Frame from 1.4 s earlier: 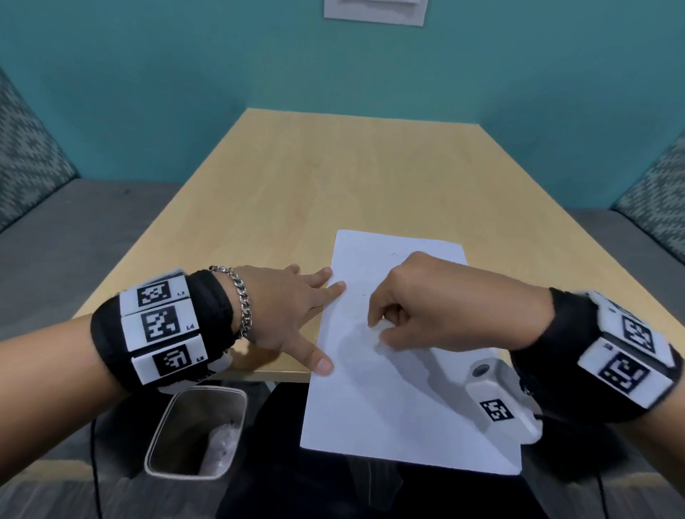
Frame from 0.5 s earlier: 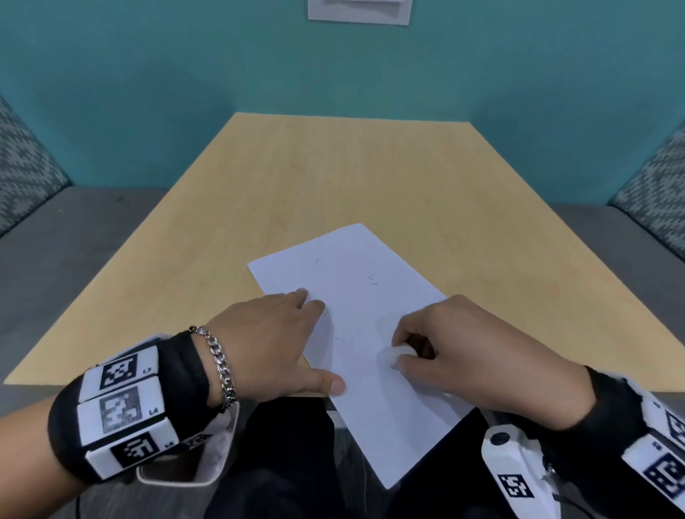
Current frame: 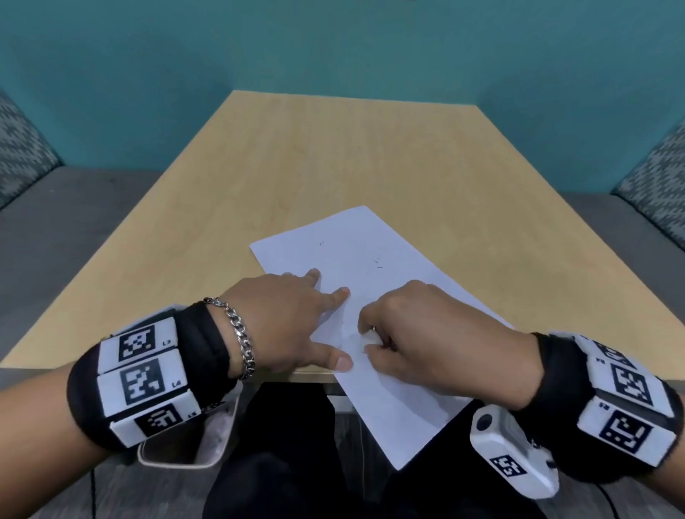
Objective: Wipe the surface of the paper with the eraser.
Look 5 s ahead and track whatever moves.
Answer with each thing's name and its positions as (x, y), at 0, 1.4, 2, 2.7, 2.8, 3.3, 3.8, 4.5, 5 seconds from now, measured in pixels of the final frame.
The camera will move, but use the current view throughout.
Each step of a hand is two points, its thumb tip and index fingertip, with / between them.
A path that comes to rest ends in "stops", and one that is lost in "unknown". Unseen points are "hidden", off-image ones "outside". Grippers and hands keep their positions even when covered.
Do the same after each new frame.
white sheet of paper: (380, 310) (379, 315) (389, 332) (389, 331) (388, 331) (391, 333) (387, 338) stops
small white eraser: (371, 338) (399, 318) (384, 305) (374, 310) (364, 327) (365, 295) (427, 319) (373, 321) (391, 296)
left hand: (355, 362)/(353, 282) (348, 366)/(342, 273) (353, 372)/(358, 278) (351, 373)/(338, 263) (352, 373)/(333, 263) (357, 371)/(329, 254) (340, 366)/(345, 268) (353, 362)/(359, 262) (353, 362)/(360, 261)
right hand: (369, 343)/(374, 346) (399, 319)/(397, 320) (390, 312)/(389, 313) (380, 315)/(389, 319) (369, 330)/(382, 333) (368, 297)/(374, 301) (429, 324)/(421, 316) (376, 325)/(376, 325) (398, 298)/(397, 301)

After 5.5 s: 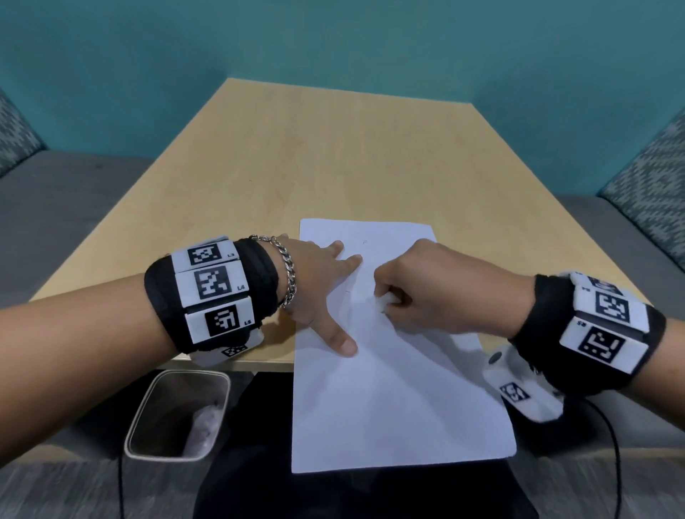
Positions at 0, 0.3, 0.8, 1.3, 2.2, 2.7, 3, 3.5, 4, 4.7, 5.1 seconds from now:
small white eraser: (387, 301) (376, 304) (367, 299) (447, 257) (385, 287) (393, 279) (416, 259) (400, 264) (398, 293) (407, 293) (414, 293)
left hand: (353, 352)/(358, 253) (351, 352)/(356, 253) (358, 350)/(347, 232) (365, 351)/(354, 249) (357, 346)/(379, 256) (357, 345)/(375, 250) (355, 336)/(375, 243) (359, 338)/(380, 245) (360, 339)/(381, 245) (362, 338)/(379, 243) (347, 350)/(367, 270)
right hand: (395, 299)/(396, 305) (386, 304)/(387, 309) (373, 298)/(363, 294) (446, 259)/(441, 257) (386, 290)/(403, 292) (397, 283)/(408, 289) (419, 259)/(412, 259) (407, 265)/(407, 270) (409, 290)/(413, 298) (411, 292)/(404, 295) (425, 295)/(427, 301)

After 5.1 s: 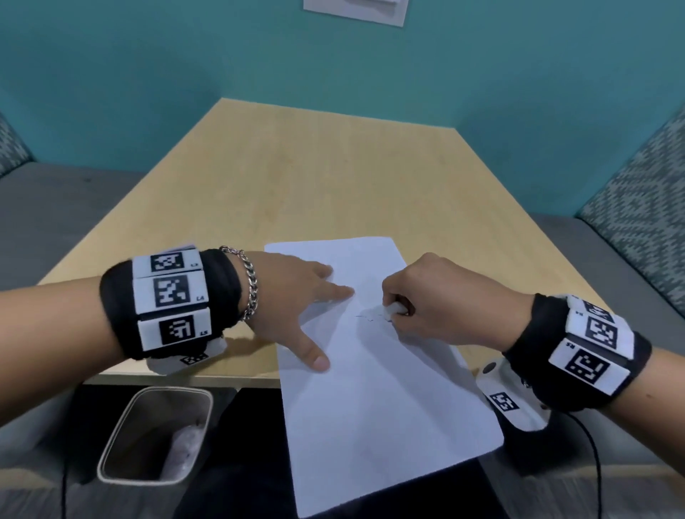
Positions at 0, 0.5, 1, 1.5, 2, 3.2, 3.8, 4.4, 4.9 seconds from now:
white sheet of paper: (364, 355) (371, 351) (371, 351) (373, 351) (375, 353) (351, 345) stops
small white eraser: (395, 309) (374, 318) (387, 295) (370, 311) (399, 271) (389, 300) (394, 302) (396, 308) (397, 319)
left hand: (329, 366)/(351, 287) (339, 358)/(367, 283) (334, 358)/(351, 270) (330, 362)/(352, 270) (326, 361)/(352, 271) (329, 363)/(374, 279) stops
right hand: (405, 311)/(408, 317) (383, 322)/(386, 324) (397, 296)/(398, 306) (378, 312)/(380, 317) (401, 275)/(393, 272) (398, 303)/(395, 313) (404, 303)/(407, 314) (411, 309)/(426, 311) (411, 318)/(421, 323)

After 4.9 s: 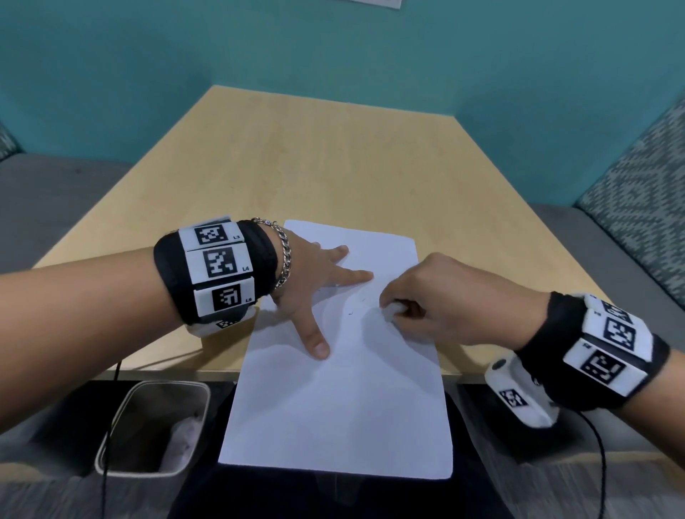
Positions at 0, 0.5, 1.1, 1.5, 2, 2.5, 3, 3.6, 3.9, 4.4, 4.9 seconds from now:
white sheet of paper: (346, 336) (346, 336) (343, 339) (345, 339) (343, 348) (344, 336) (345, 335) (344, 336) (346, 334) (369, 327) (374, 325)
small white eraser: (393, 310) (404, 320) (419, 294) (390, 319) (393, 303) (349, 302) (340, 305) (344, 297) (376, 323) (413, 303) (388, 308)
left hand: (322, 357)/(368, 270) (324, 353)/(370, 264) (312, 349)/(354, 274) (313, 358)/(358, 272) (306, 361)/(359, 277) (302, 356)/(337, 273) (304, 355)/(339, 278) (308, 359)/(341, 282) (320, 364)/(334, 275) (342, 344)/(344, 283) (344, 354)/(362, 265)
right hand: (407, 309)/(417, 314) (408, 322)/(394, 316) (420, 298)/(408, 291) (395, 322)/(390, 319) (401, 304)/(403, 310) (352, 305)/(351, 303) (345, 311)/(338, 304) (350, 300)/(342, 296) (375, 328)/(373, 325) (415, 306)/(411, 309) (396, 308)/(407, 314)

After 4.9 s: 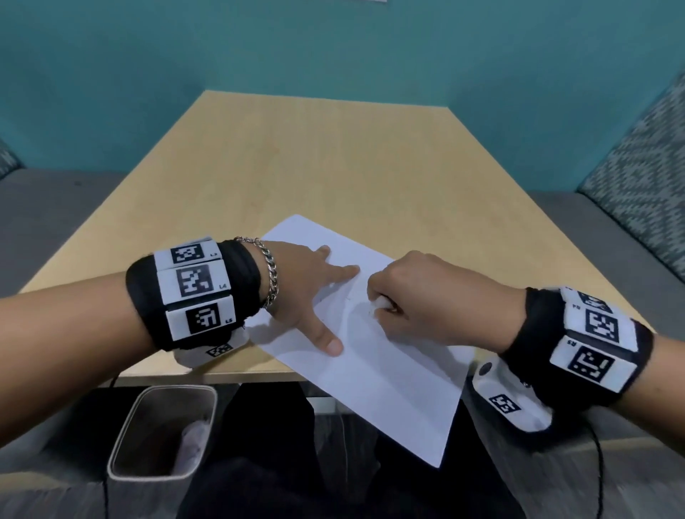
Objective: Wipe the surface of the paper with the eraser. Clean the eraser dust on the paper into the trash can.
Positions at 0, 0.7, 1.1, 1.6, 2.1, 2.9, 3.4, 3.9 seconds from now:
white sheet of paper: (369, 321) (359, 327) (360, 332) (360, 331) (359, 330) (336, 331) stops
small white eraser: (382, 304) (409, 293) (390, 290) (386, 301) (382, 283) (402, 312) (452, 286) (457, 293)
left hand: (340, 352)/(356, 262) (322, 349)/(360, 264) (344, 354)/(363, 266) (347, 355)/(366, 265) (343, 353)/(360, 260) (312, 293)/(344, 221) (300, 222)/(308, 209) (313, 229)/(306, 205)
right hand: (390, 303)/(402, 309) (407, 295)/(406, 295) (389, 292)/(383, 285) (389, 302)/(381, 302) (388, 292)/(394, 294) (398, 312)/(393, 311) (451, 282)/(453, 280) (408, 497)/(378, 415)

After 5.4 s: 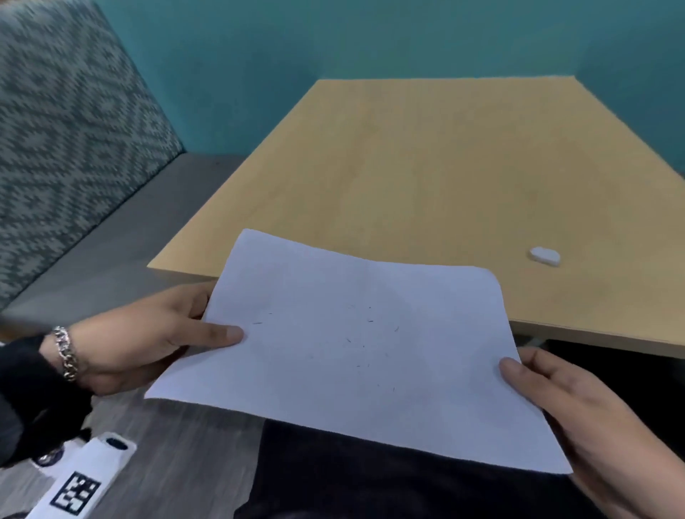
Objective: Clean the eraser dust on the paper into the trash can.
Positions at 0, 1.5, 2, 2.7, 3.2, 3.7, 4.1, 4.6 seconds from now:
white sheet of paper: (362, 349) (295, 333) (290, 338) (289, 342) (295, 347) (280, 347) (287, 340) (279, 341)
left hand: (244, 340)/(273, 315) (259, 356)/(251, 343) (283, 365)/(275, 348) (276, 357)/(261, 349) (297, 347)/(284, 336) (240, 349)/(244, 358) (275, 331)/(260, 316) (243, 369)/(221, 369)
right hand: (501, 369)/(477, 366) (326, 323)/(322, 338) (327, 327)/(317, 335) (323, 326)/(315, 330) (323, 327)/(317, 331) (302, 324)/(302, 329) (319, 327)/(314, 332) (318, 324)/(310, 327)

